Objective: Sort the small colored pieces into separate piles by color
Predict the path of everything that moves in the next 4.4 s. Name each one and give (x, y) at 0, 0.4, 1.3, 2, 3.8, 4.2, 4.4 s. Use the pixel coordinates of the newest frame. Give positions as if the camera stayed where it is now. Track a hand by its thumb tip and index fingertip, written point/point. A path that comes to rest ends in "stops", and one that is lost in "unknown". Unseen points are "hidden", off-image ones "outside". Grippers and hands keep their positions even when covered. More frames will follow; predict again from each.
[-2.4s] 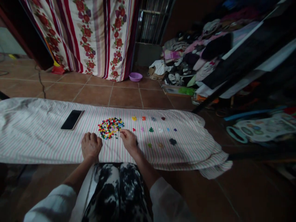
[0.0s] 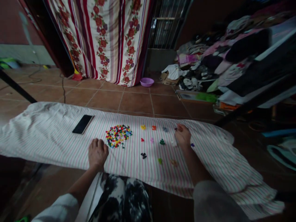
small dark brown piece: hidden hidden hidden (126, 130) (179, 132) stops
right hand: (178, 129)/(176, 125) (135, 130)/(130, 129) (125, 130)/(125, 131) (127, 132)/(125, 131) (181, 133)/(180, 132) stops

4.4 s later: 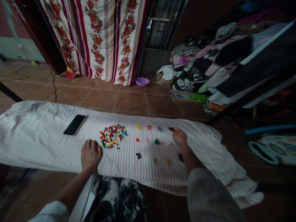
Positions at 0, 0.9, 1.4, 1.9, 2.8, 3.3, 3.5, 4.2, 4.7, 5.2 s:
small tan piece: hidden hidden hidden hidden hidden hidden (114, 126) (130, 133) (148, 134) (151, 134)
right hand: (175, 132)/(173, 130) (133, 129)/(128, 129) (116, 131)/(111, 128) (120, 127)/(117, 127) (114, 125)/(113, 126) (113, 126)/(112, 127) (114, 127)/(113, 128) (131, 135)/(129, 133) (147, 137)/(147, 134) (151, 135)/(151, 134)

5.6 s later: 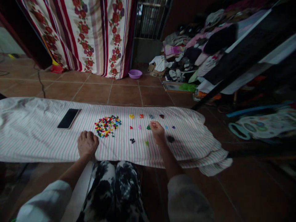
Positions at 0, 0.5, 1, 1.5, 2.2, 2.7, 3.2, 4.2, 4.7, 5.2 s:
small tan piece: (151, 123) (167, 140) (158, 142) (157, 141) (155, 139) (156, 141) hidden hidden hidden hidden
left hand: (94, 136)/(92, 136) (95, 137)/(93, 136) (94, 137)/(93, 136) (94, 137)/(92, 136) (94, 137)/(92, 136) (94, 137)/(92, 136) (92, 138)/(91, 135) (93, 152)/(91, 146) (96, 145)/(92, 145) (90, 137)/(90, 134)
right hand: (150, 125)/(150, 124) (168, 142)/(166, 141) (163, 145)/(158, 141) (156, 145)/(154, 141) (156, 143)/(153, 138) (158, 145)/(157, 141) (149, 149)/(146, 145) (151, 154)/(149, 149) stops

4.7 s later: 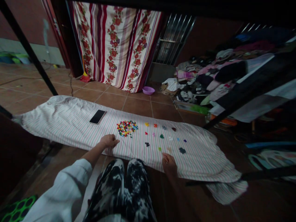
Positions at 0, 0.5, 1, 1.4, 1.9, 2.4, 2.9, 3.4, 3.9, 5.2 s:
small tan piece: hidden hidden hidden hidden (132, 122) (138, 130) (166, 147) (171, 150) (172, 152) (170, 150)
left hand: (118, 141)/(114, 141) (114, 133)/(114, 131) stops
right hand: (165, 158)/(162, 155) (164, 157)/(163, 155) (142, 133)/(140, 131) (134, 125)/(131, 124) (133, 124)/(131, 124) (138, 132)/(136, 130) (167, 148)/(165, 147) (173, 152)/(171, 151) (174, 154)/(173, 152) (170, 152)/(170, 147)

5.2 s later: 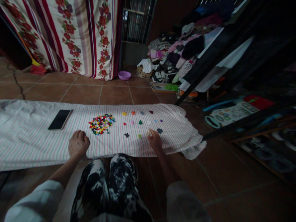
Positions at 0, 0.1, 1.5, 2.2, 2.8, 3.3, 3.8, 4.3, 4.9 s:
small lime green piece: hidden hidden hidden hidden hidden (105, 121) (123, 129) (141, 136) (140, 135)
right hand: (149, 135)/(148, 131) (149, 135)/(147, 131) (143, 136)/(140, 134) (109, 124)/(106, 124) (106, 123)/(106, 123) (106, 122)/(105, 122) unknown

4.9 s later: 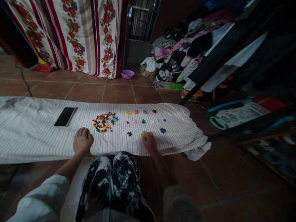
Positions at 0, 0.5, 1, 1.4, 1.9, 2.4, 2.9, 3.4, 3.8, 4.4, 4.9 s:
small dark green piece: (111, 131) (111, 131) (111, 131) (111, 131) (111, 131) (111, 131) (111, 131) (111, 130) (111, 130) (121, 125) (146, 121)
right hand: (144, 137)/(142, 133) (143, 135)/(140, 131) (144, 136)/(142, 131) (143, 136)/(142, 131) (135, 133)/(133, 130) (114, 131)/(110, 131) (114, 131)/(111, 130) (113, 132)/(111, 130) (112, 131)/(110, 131) (123, 127)/(121, 126) (147, 122)/(146, 121)

